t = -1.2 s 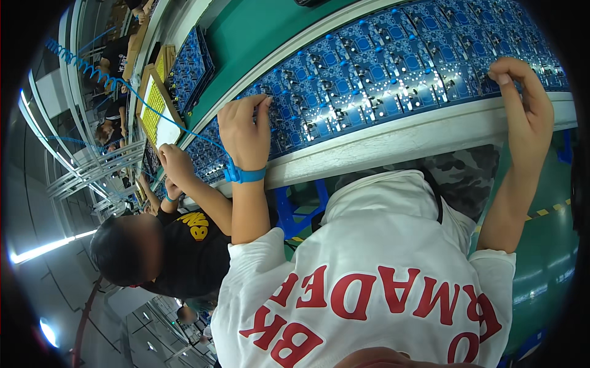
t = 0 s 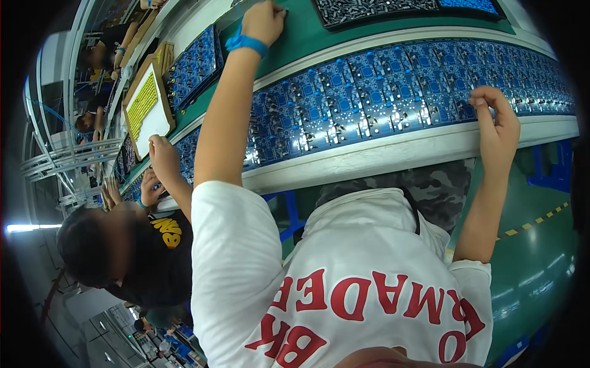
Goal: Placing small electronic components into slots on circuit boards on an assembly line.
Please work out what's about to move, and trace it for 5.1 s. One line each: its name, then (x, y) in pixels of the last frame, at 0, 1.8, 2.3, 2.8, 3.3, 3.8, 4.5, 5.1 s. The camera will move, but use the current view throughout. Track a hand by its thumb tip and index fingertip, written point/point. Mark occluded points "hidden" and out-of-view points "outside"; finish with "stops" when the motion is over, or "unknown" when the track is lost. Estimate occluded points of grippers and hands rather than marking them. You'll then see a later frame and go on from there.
left hand: (275, 12)/(270, 11) (292, 100)/(291, 95) (293, 102)/(293, 96) (354, 171)/(349, 144) (348, 159)/(345, 145) (343, 150)/(341, 145) stops

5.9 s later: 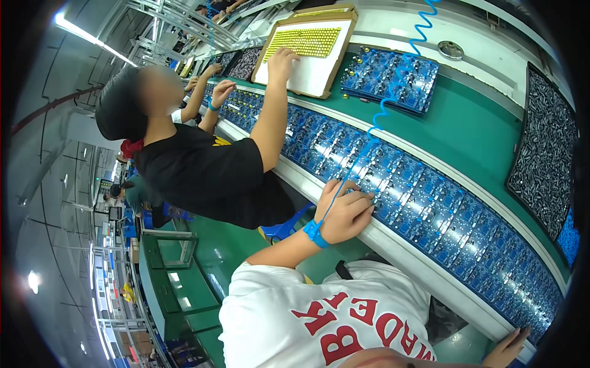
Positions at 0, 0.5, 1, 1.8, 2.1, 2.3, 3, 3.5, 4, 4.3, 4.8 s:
left hand: (368, 208)/(369, 206) (386, 157)/(388, 151) (439, 73)/(436, 68) (434, 69)/(427, 67) (431, 69)/(425, 68) (433, 70)/(427, 70) (448, 81)/(443, 78) (465, 124)/(458, 121) (456, 128)/(455, 124) (386, 159)/(390, 154) (387, 163)/(388, 156)

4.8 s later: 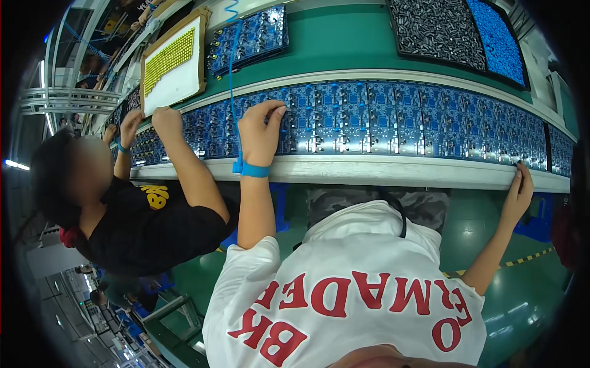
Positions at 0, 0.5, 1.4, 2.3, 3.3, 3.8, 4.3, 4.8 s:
left hand: (282, 109)/(281, 103) (282, 111)/(281, 108) (298, 83)/(296, 80) (343, 37)/(347, 30) (303, 110)/(305, 103) (303, 109)/(306, 103) (303, 112)/(308, 105) (295, 113)/(299, 109)
right hand: (519, 173)/(520, 164) (520, 174)/(518, 163) (529, 168)/(529, 160) (518, 78)/(516, 69) (503, 62)/(501, 57) unknown

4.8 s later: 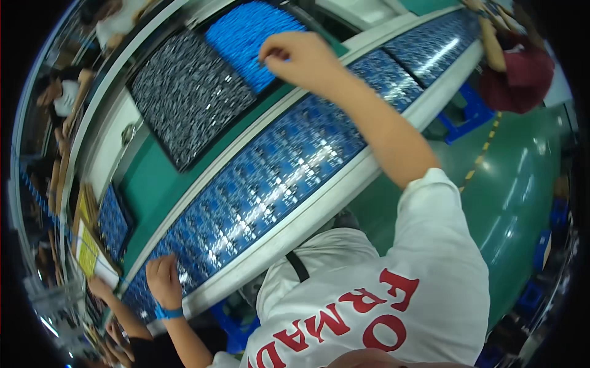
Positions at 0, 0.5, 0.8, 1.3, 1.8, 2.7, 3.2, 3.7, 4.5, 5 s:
small black cylindrical capacitor: hidden hidden hidden (170, 184) (184, 216) (202, 219) (203, 221) hidden hidden hidden
small blue disc capacitor: hidden (267, 95) (254, 149) (204, 197) (202, 192) hidden hidden hidden hidden hidden
small blue disc capacitor: hidden hidden hidden hidden hidden (268, 64) (237, 135) (212, 218) (212, 211) (200, 197)
left hand: (172, 263)/(171, 259) (170, 142)/(167, 137) (181, 131)/(178, 126) (166, 186)/(165, 179) (181, 222)/(181, 214) (195, 224)/(199, 219) (194, 222)/(200, 220) (172, 158)/(172, 151) (176, 160)/(178, 153) (171, 237)/(174, 229)
right hand: (267, 60)/(263, 54) (280, 95)/(272, 88) (264, 155)/(257, 150) (208, 194)/(205, 192) (204, 189)/(203, 187) (268, 64)/(275, 58) (279, 45)/(281, 43) (215, 211)/(211, 209) stops

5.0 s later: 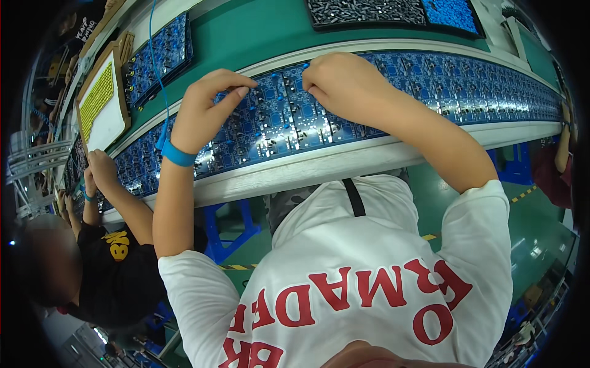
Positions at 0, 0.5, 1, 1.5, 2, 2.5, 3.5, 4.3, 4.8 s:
small black cylindrical capacitor: (254, 89) (272, 103) (286, 103) (297, 114) (293, 118) hidden hidden hidden hidden
small blue disc capacitor: hidden hidden hidden hidden hidden hidden (422, 44) (312, 118) (314, 117)
left hand: (244, 90)/(251, 83) (263, 105)/(270, 98) (277, 106)/(283, 100) (285, 114)/(294, 109) (282, 118)/(293, 114) (283, 116)/(295, 112) (290, 114)/(300, 111) (324, 1)/(321, 4) (305, 58)/(311, 49)
right hand: (316, 87)/(313, 85) (316, 94)/(313, 91) (314, 87)/(316, 85) outside (435, 10)/(437, 9) (449, 1)/outside (434, 50)/(429, 41) (331, 118)/(319, 112) (336, 120)/(321, 115)

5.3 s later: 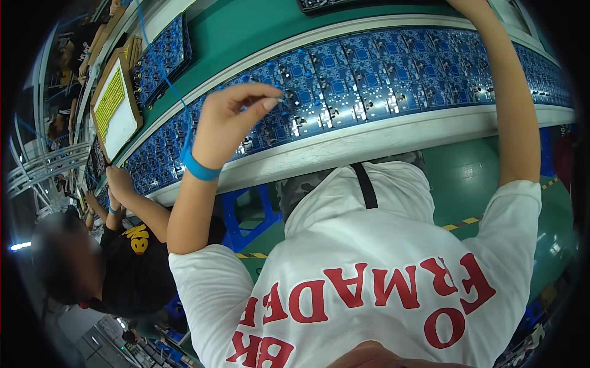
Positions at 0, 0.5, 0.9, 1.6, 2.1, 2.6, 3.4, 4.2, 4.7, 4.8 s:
small black cylindrical capacitor: (279, 99) (300, 132) (302, 131) hidden hidden hidden hidden hidden hidden hidden
small black cylindrical capacitor: hidden hidden hidden hidden hidden (299, 35) (312, 68) hidden hidden hidden
left hand: (272, 105)/(279, 97) (288, 132)/(297, 127) (290, 132)/(299, 126) (300, 58)/(310, 45) outside (293, 36)/(302, 29) (306, 69)/(313, 61) (314, 67)/(319, 65) outside outside
right hand: outside outside outside outside (331, 36)/(330, 34) (332, 39)/(332, 37) outside (397, 321)/(392, 298) (338, 164)/(316, 154) (346, 92)/(328, 86)

